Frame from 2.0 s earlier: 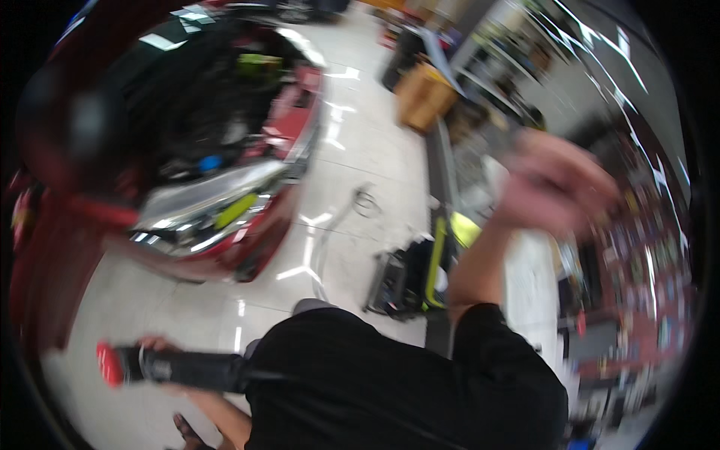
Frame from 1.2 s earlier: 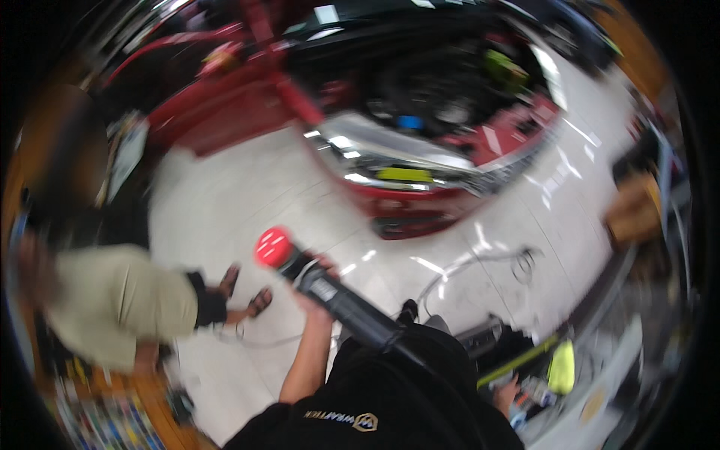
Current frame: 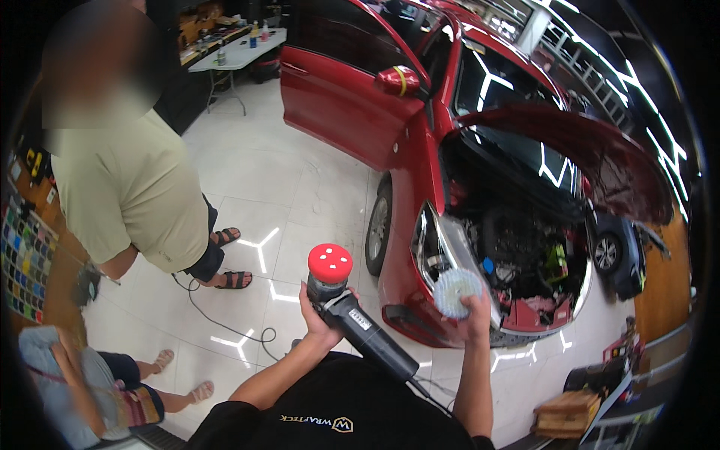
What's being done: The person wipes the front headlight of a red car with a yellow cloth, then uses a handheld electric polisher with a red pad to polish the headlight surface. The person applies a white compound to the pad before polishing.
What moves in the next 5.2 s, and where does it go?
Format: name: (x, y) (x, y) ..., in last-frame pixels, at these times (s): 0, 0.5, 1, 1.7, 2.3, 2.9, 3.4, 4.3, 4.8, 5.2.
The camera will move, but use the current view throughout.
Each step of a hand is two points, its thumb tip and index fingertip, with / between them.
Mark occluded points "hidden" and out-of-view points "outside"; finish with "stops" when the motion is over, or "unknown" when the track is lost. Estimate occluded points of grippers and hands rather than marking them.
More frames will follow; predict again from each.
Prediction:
black electric polisher with red pad: (358, 323) (353, 311) (353, 302) (326, 297) (331, 294) (337, 292) (319, 288) (320, 282) (321, 292) (313, 273)
round white-blue wool polishing pad: (457, 292) (428, 276) (406, 195) (407, 161) (399, 193) (365, 270) (332, 297) (332, 300) (379, 246) (381, 215)
left hand: (300, 283)/(345, 285) (302, 266)/(339, 272) (300, 262)/(340, 265) (269, 268)/(310, 262) (276, 262)/(314, 258) (281, 258)/(322, 256) (279, 262)/(312, 250) (283, 263)/(314, 252) (268, 260)/(306, 257) (262, 253)/(299, 246)
right hand: (466, 299)/(464, 273) (440, 274)/(438, 266) (421, 198)/(432, 147) (413, 155)/(417, 120) (408, 188)/(411, 145) (378, 276)/(356, 206) (342, 300)/(321, 241) (340, 299)/(319, 241) (385, 249)/(381, 232) (392, 208)/(388, 204)

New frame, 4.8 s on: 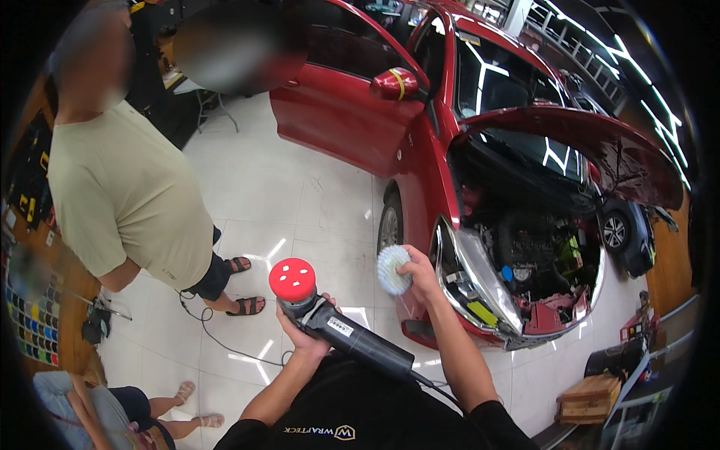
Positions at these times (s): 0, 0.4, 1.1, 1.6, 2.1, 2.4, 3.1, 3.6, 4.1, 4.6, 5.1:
black electric polisher with red pad: (338, 328) (325, 307) (316, 279) (313, 280) (321, 290) (310, 282) (312, 279) (323, 281) (337, 353) (385, 382) (453, 415)
round white-blue wool polishing pad: (394, 270) (388, 225) (389, 104) (381, 111) (378, 114) (389, 110) (391, 103) (379, 182) (428, 313) (462, 430) outside
left hand: (275, 301)/(316, 293) (267, 291)/(306, 278) (281, 277)/(293, 262) (278, 279)/(288, 263) (281, 292)/(294, 274) (276, 283)/(287, 267) (275, 287)/(288, 264) (276, 290)/(296, 267) (282, 341)/(313, 329) (383, 370)/(401, 356) (461, 392)/(475, 387)
right hand: (400, 272)/(393, 253) (400, 221)/(395, 217) (392, 99)/(387, 77) (384, 107)/(380, 86) (382, 107)/(380, 85) (388, 106)/(384, 86) (388, 98)/(394, 87) (378, 168)/(381, 168) (383, 357)/(390, 355) (479, 415)/(467, 418) outside

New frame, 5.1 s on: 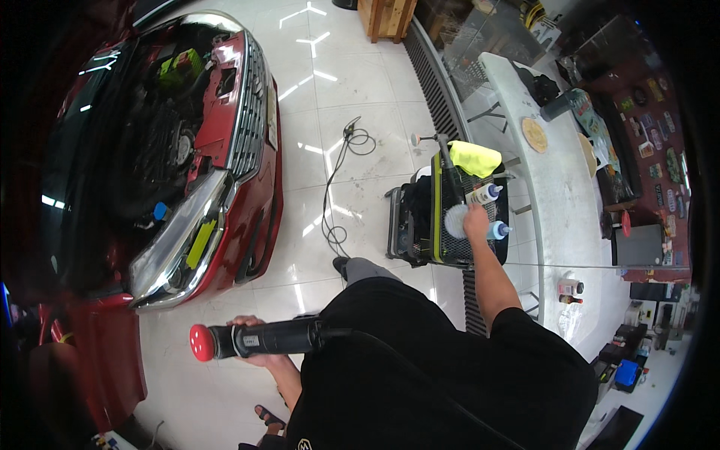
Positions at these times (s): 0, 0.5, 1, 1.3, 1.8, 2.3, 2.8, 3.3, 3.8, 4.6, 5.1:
black electric polisher with red pad: (257, 340) (274, 331) (215, 336) (200, 325) (196, 314) (197, 306) (195, 306) (192, 307) (195, 307) (193, 303) (188, 306)
round white-blue wool polishing pad: (458, 220) (424, 268) hidden hidden hidden hidden hidden hidden hidden hidden hidden
left hand: (228, 347)/(225, 326) (237, 357)/(238, 326) (191, 353)/(193, 333) (180, 334)/(178, 329) (187, 327)/(167, 318) (201, 323)/(164, 313) (198, 321)/(163, 311) (173, 313)/(166, 313) (179, 313)/(171, 313) (201, 316)/(165, 313) (194, 318)/(161, 314)
right hand: (465, 206)/(465, 208) (340, 251)/(324, 237) (260, 338)/(230, 316) (242, 325)/(222, 307) (238, 318)/(227, 296) (237, 308)/(226, 287) (235, 309)/(220, 280) (238, 307)/(217, 279) (237, 306)/(217, 281) (229, 302)/(212, 276) (223, 305)/(207, 279)

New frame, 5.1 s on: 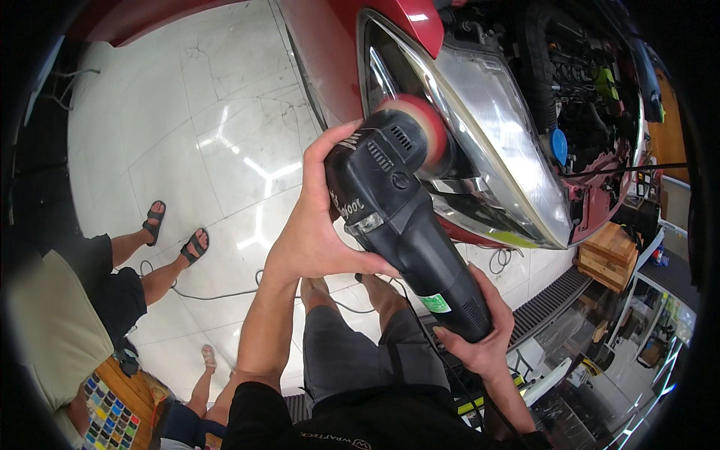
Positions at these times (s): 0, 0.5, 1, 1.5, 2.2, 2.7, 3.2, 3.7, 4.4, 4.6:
black electric polisher with red pad: (403, 223) (404, 210) (420, 237) (437, 254) (448, 260) (434, 260) (434, 260) (432, 259) (402, 241) (387, 218)
left hand: (396, 272)/(350, 121) (399, 271)/(334, 109) (414, 247)/(351, 152) (443, 261)/(384, 182) (453, 276)/(384, 202) (431, 312)/(384, 199) (437, 309)/(399, 205) (438, 275)/(383, 201) (407, 244)/(344, 166) (388, 215)/(328, 134)
right hand: (442, 332)/(469, 268) (442, 322)/(469, 259) (449, 328)/(472, 265) (470, 332)/(488, 270) (483, 327)/(500, 269) (472, 342)/(491, 287) (469, 346)/(491, 297) (468, 351)/(491, 301) (448, 348)/(474, 292) (438, 337)/(465, 277)

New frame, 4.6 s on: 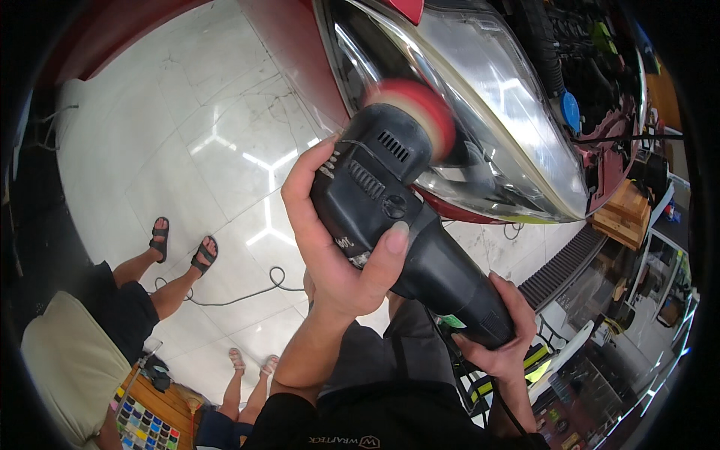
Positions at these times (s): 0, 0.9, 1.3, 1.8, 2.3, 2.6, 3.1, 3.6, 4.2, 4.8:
black electric polisher with red pad: (399, 225) (323, 157) (375, 216) (403, 239) (428, 256) (444, 266) (452, 252) (451, 252) (444, 239) (470, 249)
left hand: (402, 233)/(318, 141) (304, 107)/(247, 48) (378, 198)/(287, 110) (397, 239)/(323, 151) (451, 269)/(366, 184) (483, 288)/(419, 217) (499, 288)/(491, 256) (513, 285)/(482, 226) (540, 229)/(504, 113) (564, 274)/(567, 189)
right hand: (464, 337)/(488, 274) (395, 313)/(432, 235) (431, 323)/(457, 264) (451, 320)/(472, 269) (462, 324)/(478, 276) (464, 323)/(479, 277) (466, 305)/(478, 264) (462, 324)/(473, 275) (415, 365)/(427, 292) (423, 368)/(431, 304)

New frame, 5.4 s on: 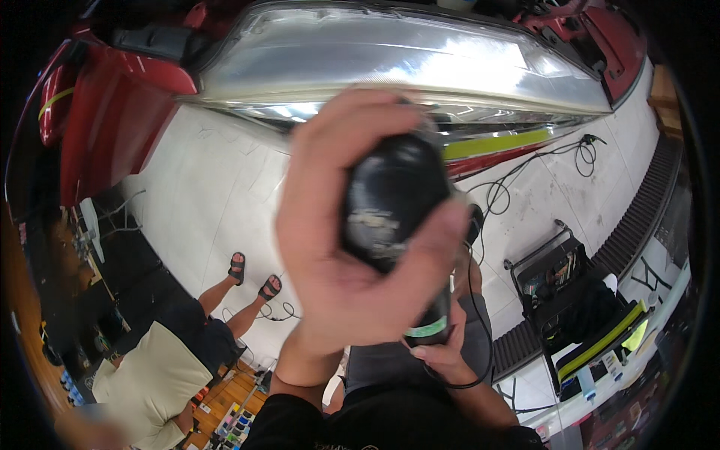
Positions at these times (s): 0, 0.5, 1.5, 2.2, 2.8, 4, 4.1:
black electric polisher with red pad: (399, 208) (369, 216) (503, 217) (455, 210) (498, 199) (548, 185) (559, 185)
left hand: (449, 212)/(402, 110) (414, 215)/(328, 111) (567, 223)/(575, 152) (542, 220)/(503, 135) (585, 223)/(577, 153) (616, 201)/(627, 151) (622, 197)/(634, 149)
right hand: (412, 353)/(417, 284) (417, 348)/(426, 276) (472, 326)/(468, 262) (467, 333)/(466, 268) (493, 311)/(486, 251) (524, 292)/(512, 231) (525, 285)/(512, 227)

